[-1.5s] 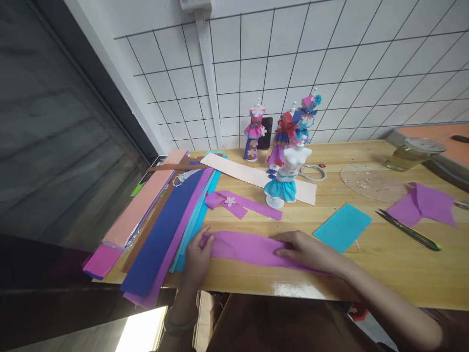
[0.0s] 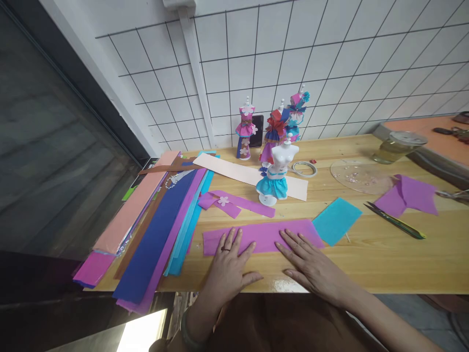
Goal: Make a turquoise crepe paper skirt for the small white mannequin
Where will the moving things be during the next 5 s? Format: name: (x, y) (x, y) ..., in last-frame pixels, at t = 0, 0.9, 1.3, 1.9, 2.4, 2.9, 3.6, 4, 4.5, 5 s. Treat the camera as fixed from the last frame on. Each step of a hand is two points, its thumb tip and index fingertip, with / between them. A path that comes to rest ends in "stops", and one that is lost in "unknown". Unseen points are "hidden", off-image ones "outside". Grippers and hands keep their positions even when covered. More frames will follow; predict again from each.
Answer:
purple crepe paper strip: (262, 237) (266, 235) (264, 235) (263, 236) (263, 234) (266, 235) (265, 233) (267, 233) (268, 233) (272, 231)
small turquoise crepe paper piece: (337, 221) (351, 210) (344, 214) (344, 214) (344, 214) (344, 214) (344, 214) (344, 214) (358, 208) (370, 206)
right hand: (287, 271)/(275, 245) (314, 232)/(309, 211) (296, 257)/(289, 228) (304, 261)/(295, 236) (297, 246)/(290, 221) (282, 257)/(282, 228) (302, 252)/(300, 223) (301, 251)/(296, 227) (322, 230)/(317, 218) (327, 218)/(319, 206)

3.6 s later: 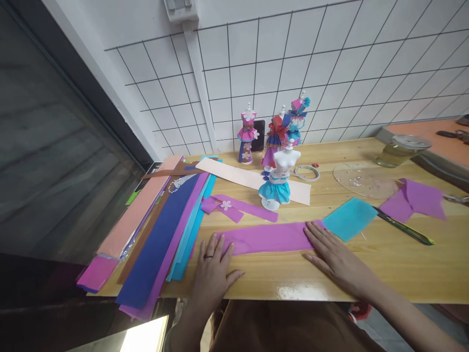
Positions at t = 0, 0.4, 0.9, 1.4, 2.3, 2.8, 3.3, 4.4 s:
purple crepe paper strip: (268, 238) (270, 238) (271, 237) (275, 236) stops
small turquoise crepe paper piece: (350, 219) (350, 219) (362, 213) (374, 211) (364, 215) stops
long folded purple crepe paper sheet: (174, 243) (174, 243) (174, 243) (174, 243) (174, 243) (174, 243) (179, 228) (178, 228)
left hand: (241, 271)/(234, 245) (239, 269)/(240, 253) (239, 269)/(239, 253) (245, 268)/(244, 252) (246, 271)/(248, 252) (221, 253)/(221, 241) (176, 240)/(177, 237) (172, 242)/(177, 236)
right hand: (306, 258)/(303, 228) (305, 256)/(299, 232) (326, 235)/(320, 222) (331, 223)/(322, 210) (288, 253)/(282, 226) (280, 258)/(272, 233) stops

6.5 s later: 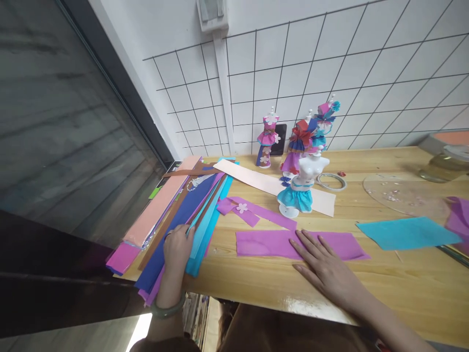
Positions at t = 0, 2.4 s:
purple crepe paper strip: (295, 244) (276, 253)
long folded turquoise crepe paper sheet: (204, 225) (186, 256)
left hand: (192, 227)/(192, 229) (177, 258)/(178, 246)
right hand: (297, 268)/(290, 241) (311, 243)/(302, 235)

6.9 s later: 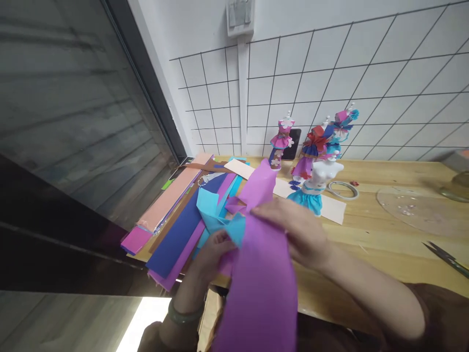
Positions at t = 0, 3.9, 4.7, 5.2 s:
purple crepe paper strip: (261, 259) (213, 194) (240, 171) (225, 204)
small turquoise crepe paper piece: hidden (222, 197) (253, 144) (238, 198)
purple crepe paper offcuts: hidden (222, 207) (247, 164) (240, 185)
right hand: (268, 223)/(249, 211) (339, 271)/(325, 262) (333, 264)/(319, 254) (333, 265)/(319, 254)

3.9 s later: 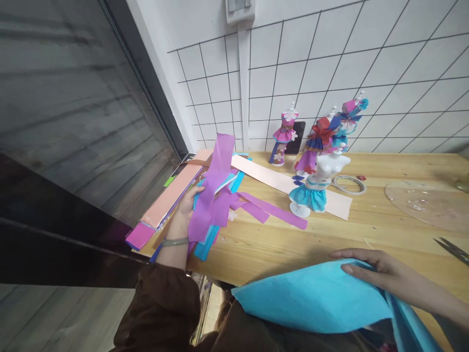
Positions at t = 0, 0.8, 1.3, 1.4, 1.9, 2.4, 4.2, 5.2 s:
purple crepe paper strip: (214, 191) (241, 167) (226, 200) (223, 207) (225, 204) (218, 209) (230, 197) (230, 197)
small turquoise crepe paper piece: (224, 194) (255, 139) (239, 195) (237, 204) (233, 210) hidden hidden hidden
purple crepe paper offcuts: (224, 203) (248, 160) (241, 181) (240, 185) (238, 192) hidden hidden hidden
long folded turquoise crepe paper sheet: (322, 298) (323, 291) (320, 294) (318, 293) (317, 294) (316, 291) (305, 263) (288, 232)
left hand: (205, 189)/(212, 185) (239, 143)/(245, 141) unknown
right hand: (343, 268)/(328, 259) (337, 260)/(322, 250) stops

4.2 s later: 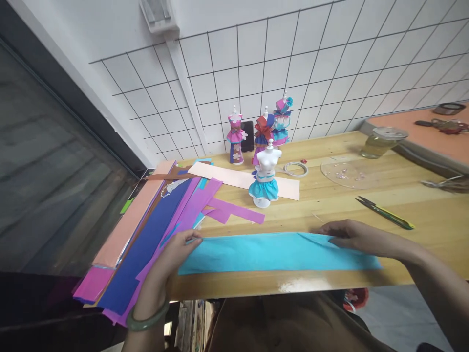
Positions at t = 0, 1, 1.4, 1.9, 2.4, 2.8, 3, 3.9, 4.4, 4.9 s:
long folded turquoise crepe paper sheet: (271, 252) (254, 227) (257, 227) (256, 227) (260, 245) (261, 246) (264, 246) (255, 233) (246, 231) (244, 229)
left hand: (202, 239)/(203, 242) (190, 217)/(193, 218) (197, 219)/(198, 214) (229, 232)/(226, 220) (228, 270)/(230, 276) (192, 241)/(187, 233) (182, 233)/(178, 231) (174, 208)/(172, 208) (214, 225)/(209, 212) (235, 246)/(230, 229)

